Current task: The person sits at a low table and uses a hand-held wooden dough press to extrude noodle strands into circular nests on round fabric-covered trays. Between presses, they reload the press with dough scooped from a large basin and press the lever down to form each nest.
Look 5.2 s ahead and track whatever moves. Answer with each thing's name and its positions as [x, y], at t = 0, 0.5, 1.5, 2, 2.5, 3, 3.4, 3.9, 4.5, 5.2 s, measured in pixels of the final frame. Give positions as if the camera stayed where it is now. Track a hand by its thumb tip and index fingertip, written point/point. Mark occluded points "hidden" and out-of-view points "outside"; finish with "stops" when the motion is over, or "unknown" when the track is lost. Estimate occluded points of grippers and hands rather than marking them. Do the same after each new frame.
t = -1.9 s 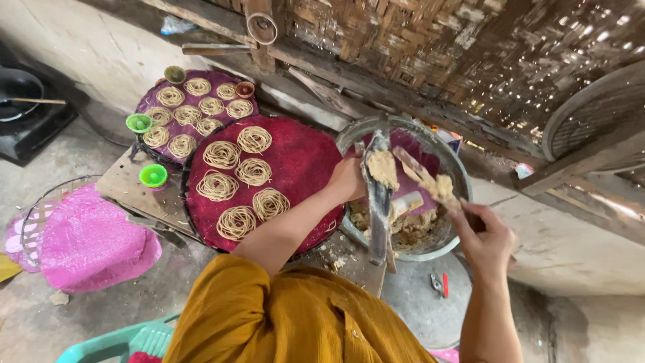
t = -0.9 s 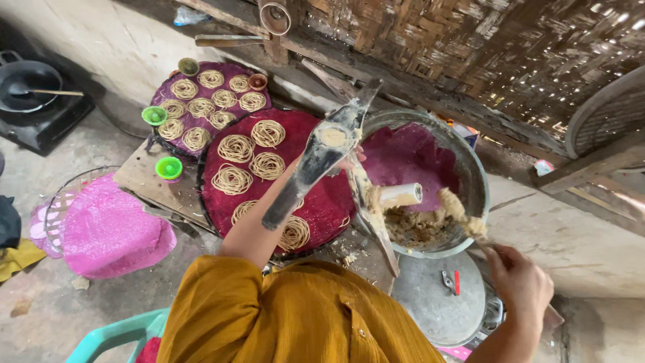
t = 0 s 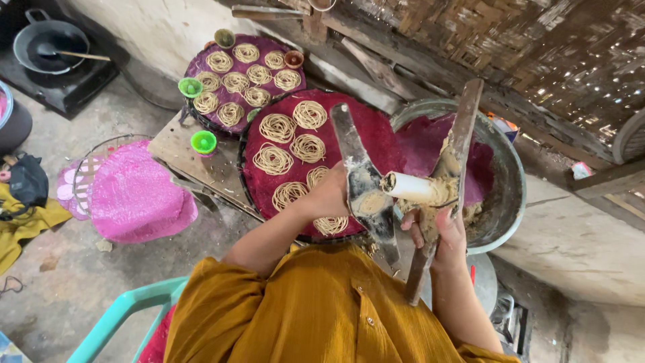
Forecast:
wooden press half with metal barrel: [366, 190] [387, 205] [398, 193] [400, 194] [389, 190] [390, 206] [381, 183] [367, 164] [344, 160] [392, 179]
wooden press half with white plunger: [446, 190] [446, 203] [435, 178] [426, 182] [419, 184] [418, 207] [409, 172] [391, 155] [366, 153] [420, 169]
left hand: [368, 205]/[369, 178] [384, 227]/[383, 213] [366, 66]/[412, 53] [348, 82]/[390, 69] [333, 70]/[379, 60] [352, 101]/[393, 97] [332, 57]/[361, 68] [306, 59]/[339, 52] [274, 51]/[306, 54] [335, 65]/[365, 66]
right hand: [448, 212]/[424, 185] [417, 266]/[464, 227] [480, 224]/[429, 217] [464, 236]/[446, 241] [454, 244]/[447, 238] [451, 260]/[438, 253] [449, 216]/[420, 227] [426, 194]/[419, 201] [406, 197]/[406, 195] [465, 213]/[448, 213]

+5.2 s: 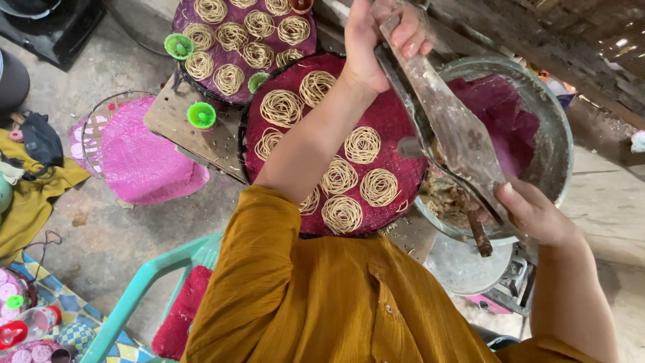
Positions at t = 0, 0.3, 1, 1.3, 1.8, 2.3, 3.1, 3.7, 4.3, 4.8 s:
wooden press half with metal barrel: [423, 146] [417, 150] [421, 146] [407, 161] [424, 153] [508, 160] [518, 193] [524, 189] [518, 194] [526, 215]
wooden press half with white plunger: [459, 136] [443, 145] [452, 141] [431, 158] [448, 152] [541, 154] [547, 186] [559, 184] [563, 178] [592, 254]
round red fabric-covered tray: [333, 144] [333, 144] [333, 144] [333, 144] [333, 144] [333, 144] [330, 138] [328, 129] stops
left hand: outside [364, 7]/outside outside [342, 14]/[399, 15] [372, 7]/[423, 1] [239, 97]/[290, 72] [253, 190]/[247, 172] [238, 77]/[214, 54] [503, 180]/[504, 173] [491, 214]/[498, 204]
right hand: [504, 187]/[483, 182] [478, 183]/[463, 195] [486, 189]/[486, 181] [461, 203]/[460, 196] [468, 198]/[459, 195] [536, 222]/[496, 210] [511, 242]/[507, 241] [508, 242]/[505, 241] [562, 200]/[574, 173] [556, 244]/[590, 241]

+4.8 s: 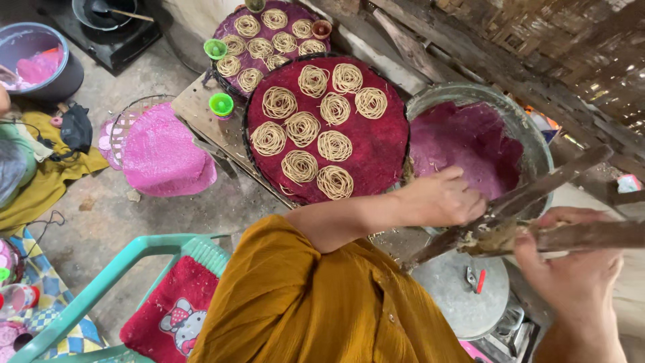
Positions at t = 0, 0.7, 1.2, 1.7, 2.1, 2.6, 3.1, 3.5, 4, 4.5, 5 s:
wooden press half with metal barrel: [499, 210] [429, 152] [379, 145] [374, 145] [361, 157] [382, 158] [380, 162] [380, 160] [348, 172] [316, 157] [424, 186]
wooden press half with white plunger: [554, 238] [518, 192] [464, 165] [449, 157] [436, 161] [453, 161] [452, 166] [451, 163] [430, 174] [391, 179] [430, 206]
long dough spatula with wooden handle: [454, 230] [454, 230] [480, 225] [466, 234] [468, 225] [459, 232] [462, 232] [480, 217] [449, 231] [479, 238] [535, 203]
left hand: [467, 207]/[474, 199] [465, 179]/[480, 146] [422, 169]/[429, 139] [412, 176]/[419, 133] [395, 184]/[403, 144] [414, 153]/[427, 138] [418, 143]/[427, 139] [404, 136]/[424, 134] [363, 145]/[382, 158] [349, 148]/[369, 151] [430, 176]/[440, 159]
right hand: [523, 230]/[552, 226] [547, 231]/[537, 220] [491, 241]/[487, 235] [468, 242]/[464, 244] [471, 234]/[464, 233] [463, 240]/[471, 250] [465, 242]/[466, 241] [480, 226]/[471, 220] [444, 233]/[453, 233] [489, 250]/[484, 242] [542, 213]/[531, 191]

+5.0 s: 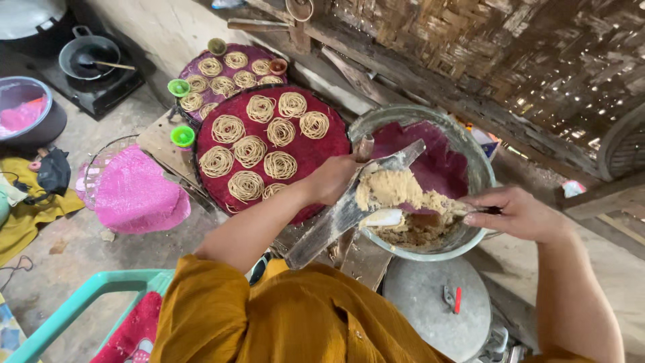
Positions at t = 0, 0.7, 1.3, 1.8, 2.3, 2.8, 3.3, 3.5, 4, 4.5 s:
wooden press half with metal barrel: [361, 200] [350, 163] [369, 182] [343, 162] [379, 193] [362, 175] [367, 176] [376, 187] [386, 190] [377, 180]
wooden press half with white plunger: [368, 219] [349, 202] [344, 217] [359, 197] [357, 220] [369, 208] [385, 204] [391, 207] [397, 207] [389, 208]
long dough spatula with wooden handle: [453, 207] [478, 163] [415, 181] [426, 184] [432, 179] [430, 179] [417, 201] [437, 186] [430, 183] [439, 187]
left hand: [364, 190]/[373, 174] [354, 166]/[350, 157] [355, 173]/[356, 167] [359, 154]/[358, 149] [370, 186]/[373, 168] [361, 168]/[362, 165] [358, 150]/[370, 150] [366, 164]/[371, 161] [373, 177]/[377, 164] [367, 167]/[369, 162]
right hand: [471, 218]/[462, 198] [479, 174]/[498, 167] [438, 193]/[430, 178] [441, 199]/[451, 185] [447, 188]/[463, 181] [456, 188]/[451, 175] [434, 220]/[440, 210] [450, 212]/[464, 202] [438, 209]/[451, 201] [448, 210]/[459, 203]

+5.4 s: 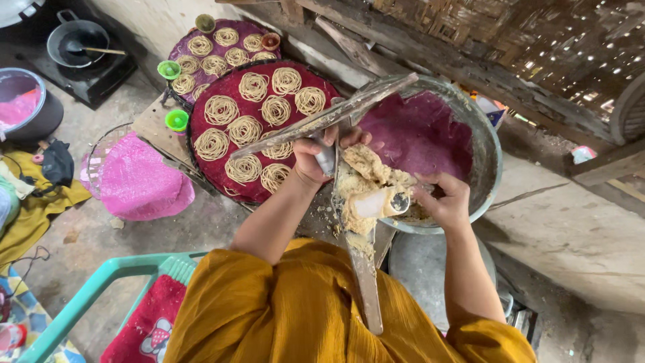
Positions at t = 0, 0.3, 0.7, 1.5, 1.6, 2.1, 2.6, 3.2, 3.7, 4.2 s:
wooden press half with metal barrel: [322, 121] [310, 134] [294, 129] [347, 151] [306, 106] [211, 50] [273, 114] [309, 111] [298, 113] [322, 124]
wooden press half with white plunger: [358, 207] [350, 211] [371, 156] [409, 104] [358, 93] [291, 144] [346, 115] [321, 87] [336, 83] [340, 100]
long dough spatula with wooden handle: [401, 179] [409, 225] [440, 217] [407, 208] [421, 206] [408, 227] stops
left hand: [315, 149]/[323, 143] [303, 161]/[312, 155] [328, 149]/[330, 132] [357, 144]/[355, 108] [318, 107]/[325, 70] [222, 96]/[237, 47] [278, 131]/[277, 98] [313, 122]/[304, 109] outside outside/[275, 11]
right hand: [416, 193]/[424, 182] [418, 234]/[426, 222] [448, 244]/[452, 239] [412, 229]/[418, 224] [426, 231]/[436, 228] [366, 169]/[316, 159] [316, 166]/[368, 104] [300, 164]/[342, 91] [384, 148]/[346, 143] [382, 145]/[377, 157]

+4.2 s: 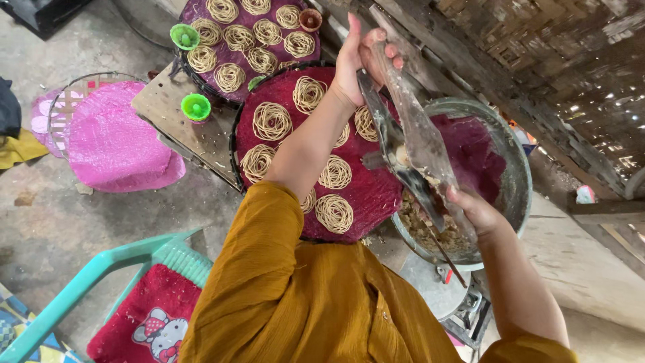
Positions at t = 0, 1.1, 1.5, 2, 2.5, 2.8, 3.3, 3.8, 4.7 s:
wooden press half with metal barrel: [398, 161] [387, 163] [413, 156] [394, 199] [392, 210] [390, 196] [391, 208] [479, 208] [433, 207]
wooden press half with white plunger: [423, 141] [420, 168] [447, 158] [421, 195] [421, 214] [420, 196] [419, 218] [507, 210] [446, 204]
left hand: [350, 10]/[384, 35] [348, 37]/[373, 68] [384, 12]/[437, 29] [370, 68]/[419, 73] [363, 73]/[417, 78] [356, 55]/[406, 53] [375, 86]/[424, 96] [246, 82]/[300, 66] [141, 213]/[159, 193]
right hand: [452, 191]/[430, 189] [439, 224]/[434, 217] [468, 221]/[455, 207] [449, 250]/[426, 251] [449, 268]/[437, 261] [439, 258]/[435, 248] [434, 266]/[427, 258] [493, 257]/[475, 248] [433, 226]/[432, 212]

